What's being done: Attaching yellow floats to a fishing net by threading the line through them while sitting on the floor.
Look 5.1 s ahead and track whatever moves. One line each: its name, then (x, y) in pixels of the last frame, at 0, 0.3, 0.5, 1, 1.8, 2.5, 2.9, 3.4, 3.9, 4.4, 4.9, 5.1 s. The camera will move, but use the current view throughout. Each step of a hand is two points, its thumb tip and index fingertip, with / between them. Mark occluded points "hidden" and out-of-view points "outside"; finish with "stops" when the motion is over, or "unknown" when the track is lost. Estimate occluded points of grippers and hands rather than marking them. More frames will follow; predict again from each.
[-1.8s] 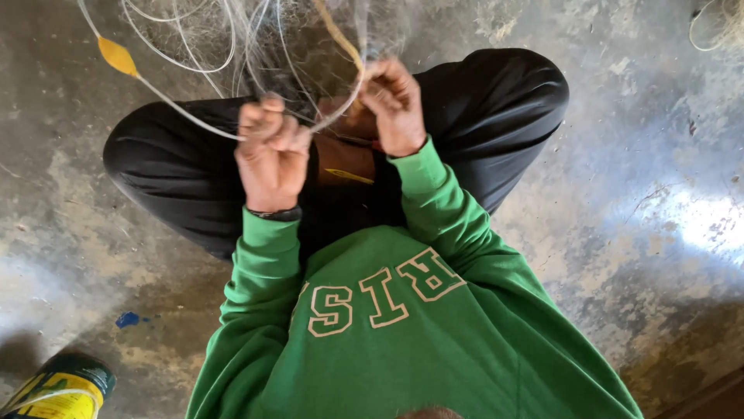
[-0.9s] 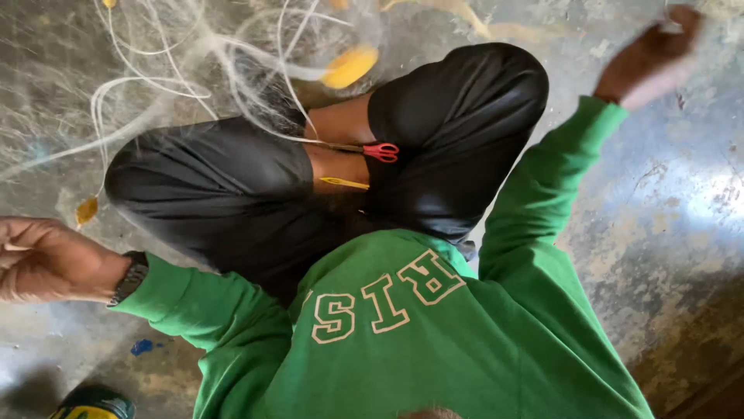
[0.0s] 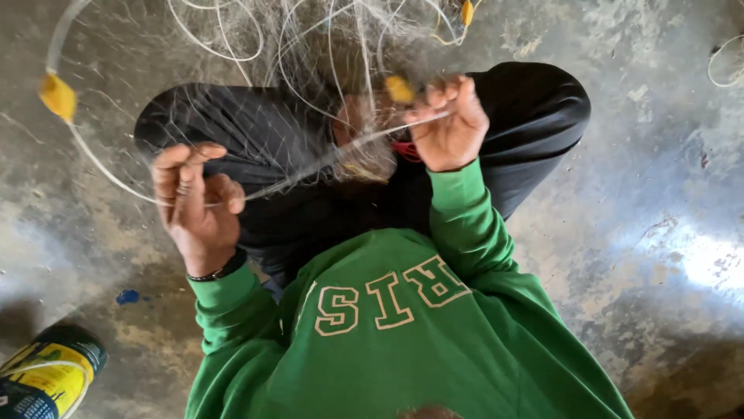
fishing net with white line and yellow floats: (279, 93) (285, 89) (285, 92) (340, 75) (330, 80) (334, 85) (332, 89) (301, 74) (308, 68) (287, 73) (279, 78) (287, 66)
left hand: (191, 168)/(189, 155) (182, 166)/(186, 151) (165, 166)/(174, 150) (343, 180)/(352, 153) (309, 131)/(316, 129) (264, 132)/(283, 129) (251, 136)/(269, 128) (280, 169)/(330, 135) (315, 154)/(346, 137) (257, 144)/(279, 136) (219, 139)/(239, 113) (283, 170)/(299, 128)
right hand: (466, 85)/(452, 95) (472, 89)/(453, 99) (473, 90)/(449, 86) (472, 98)/(440, 92) (440, 111)/(418, 107) (453, 117)/(451, 118) (464, 102)/(455, 110) (428, 100)/(414, 111) (373, 131)/(358, 122) (392, 141)/(370, 113) (409, 133)/(392, 106) (402, 137)/(393, 98)

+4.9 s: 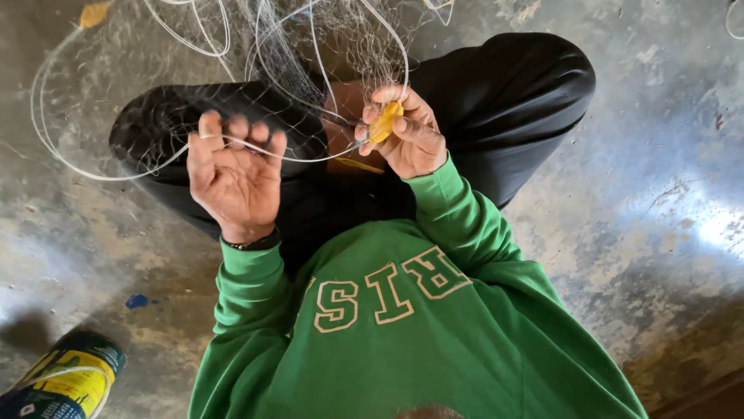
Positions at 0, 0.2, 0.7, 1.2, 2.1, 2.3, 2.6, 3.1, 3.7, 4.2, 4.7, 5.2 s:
fishing net with white line and yellow floats: (250, 76) (257, 61) (275, 67) (281, 66) (289, 58) (285, 54) (281, 50) (288, 61) (284, 48) (293, 56) stops
left hand: (195, 147)/(212, 117) (266, 174)/(278, 128) (252, 125)/(256, 123) (107, 163)/(139, 97) (141, 151)/(159, 100) (262, 160)/(291, 100) (310, 139)/(331, 111) (215, 170)/(245, 145) (22, 165)/(56, 129) (255, 152)/(285, 120) (278, 126)/(260, 103) (79, 101)/(71, 84)
right hand: (397, 123)/(377, 94) (389, 128)/(376, 86) (376, 147)/(379, 77) (389, 134)/(383, 91) (383, 136)/(378, 95) (383, 134)/(376, 96) (375, 138)/(366, 120) (416, 91)/(421, 98) (461, 85)/(457, 84) (368, 148)/(361, 144) (361, 163)/(358, 155) (434, 112)/(412, 106)

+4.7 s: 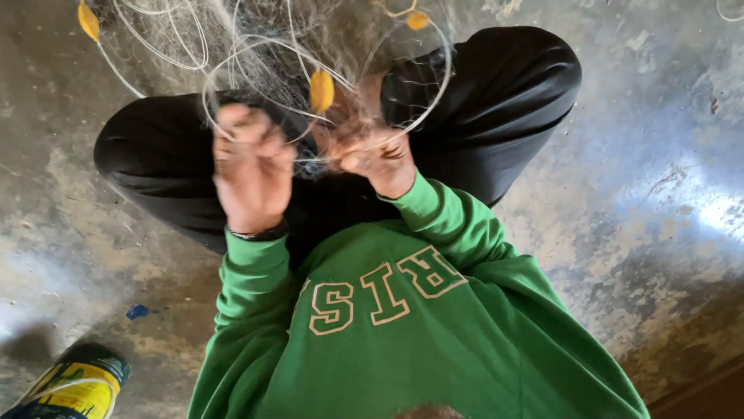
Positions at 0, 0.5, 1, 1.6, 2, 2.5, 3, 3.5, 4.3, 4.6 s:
fishing net with white line and yellow floats: (273, 64) (271, 63) (274, 62) (268, 74) (258, 68) (250, 65) (241, 61) (238, 68) (232, 62) (226, 66)
left hand: (260, 132)/(240, 110) (50, 119)/(43, 101) (338, 201)/(343, 198) (174, 143)/(185, 126) (223, 170)/(267, 119) (204, 138)/(228, 132) (163, 170)/(196, 118) (213, 141)/(218, 130) (161, 180)/(181, 128) (309, 156)/(329, 121)
right hand: (346, 166)/(343, 158) (417, 111)/(394, 106) (391, 124)/(369, 117) (447, 90)/(421, 86) (426, 98)/(400, 96) (416, 101)/(391, 107) (416, 104)/(396, 93) (413, 122)/(398, 105) (407, 127)/(403, 110) (363, 155)/(360, 140)

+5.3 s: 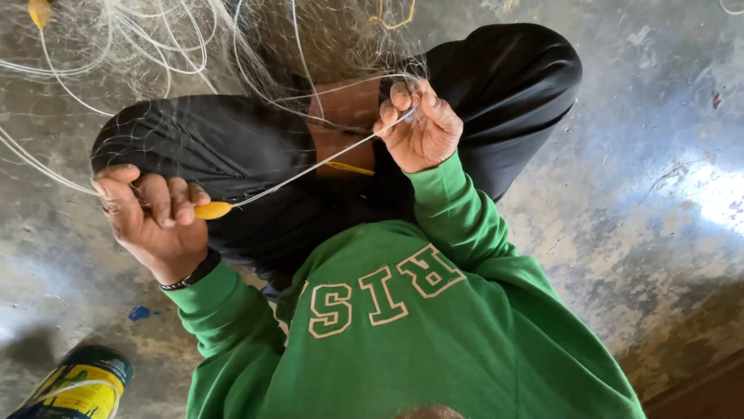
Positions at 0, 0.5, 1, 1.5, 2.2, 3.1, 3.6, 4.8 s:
fishing net with white line and yellow floats: (209, 70) (195, 65) (196, 87) (172, 76) (202, 82) (221, 170) (227, 85) (251, 101)
yellow cord: (395, 23) (395, 23) (343, 41) outside outside stops
left hand: (107, 194)/(128, 173) (298, 195)/(303, 154) (237, 200)/(270, 169) (144, 207)/(165, 186) (235, 188)/(276, 169) (124, 284)/(174, 256) (291, 190)/(320, 156) (240, 164)/(241, 133)
right hand: (429, 99)/(415, 101) (368, 136)/(359, 136) (354, 94)/(346, 98) (420, 43)/(412, 26) (346, 149)/(317, 165) (437, 128)/(425, 128) (407, 104)/(397, 101) (340, 185)/(320, 167)

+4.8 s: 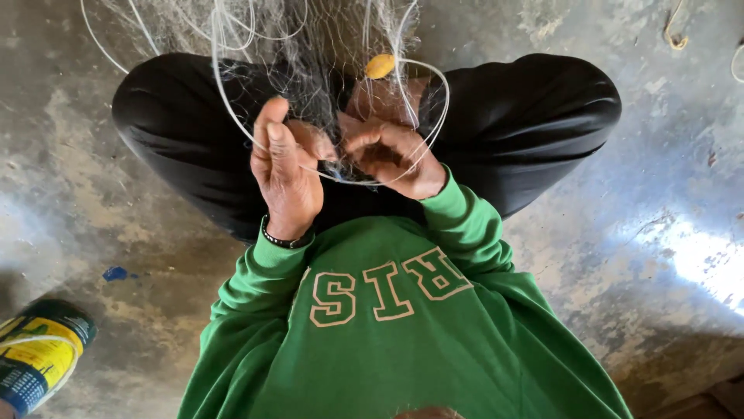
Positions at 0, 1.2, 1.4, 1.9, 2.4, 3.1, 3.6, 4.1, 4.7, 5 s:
fishing net with white line and yellow floats: (296, 70) (299, 68) (299, 71) (290, 72) (293, 73) (301, 74) (303, 78) (305, 51) (319, 61) (294, 67)
left hand: (273, 131)/(279, 100) (271, 151)/(310, 139) (282, 146)/(306, 139) (267, 147)/(289, 125) (287, 143)/(301, 135) (252, 144)/(277, 124) (223, 155)/(261, 149) (260, 167)/(321, 129) (326, 157)/(370, 151) (312, 160)/(335, 151)
right hand: (366, 171)/(349, 149) (343, 176)/(340, 166) (353, 164)/(351, 159) (410, 109)/(407, 112) (382, 145)/(346, 141) (456, 82)/(445, 89) (455, 88)/(441, 97) (395, 146)/(383, 144) (348, 164)/(339, 164) (334, 205)/(324, 180)

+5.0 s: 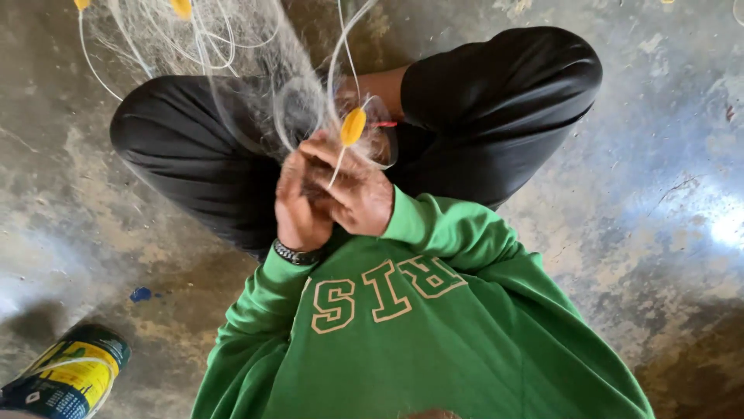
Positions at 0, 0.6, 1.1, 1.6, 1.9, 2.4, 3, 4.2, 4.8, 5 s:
fishing net with white line and yellow floats: (262, 70) (229, 98) (201, 117) (180, 124) (173, 107) (159, 85) (210, 89) (240, 84) (236, 84) (222, 82)
red-handled scissors: (384, 123) (384, 123) (384, 123) (398, 93) (405, 78) (401, 64) (396, 47) stops
left hand: (294, 156)/(315, 146) (259, 191)/(272, 186) (131, 217)/(140, 208) (111, 231)/(119, 218) (85, 232)/(92, 213) (107, 196)/(116, 185) (205, 168)/(210, 158) (308, 136)/(313, 157) (263, 129)/(267, 158) (165, 133)/(175, 119)
right hand: (316, 196)/(303, 172) (332, 111)/(315, 107) (418, 50)/(418, 61) (348, 104)/(345, 102) (429, 50)/(429, 34) (448, 30)/(439, 12) (328, 131)/(313, 146) (353, 129)/(343, 116) (361, 130)/(349, 116) (362, 130)/(356, 122)

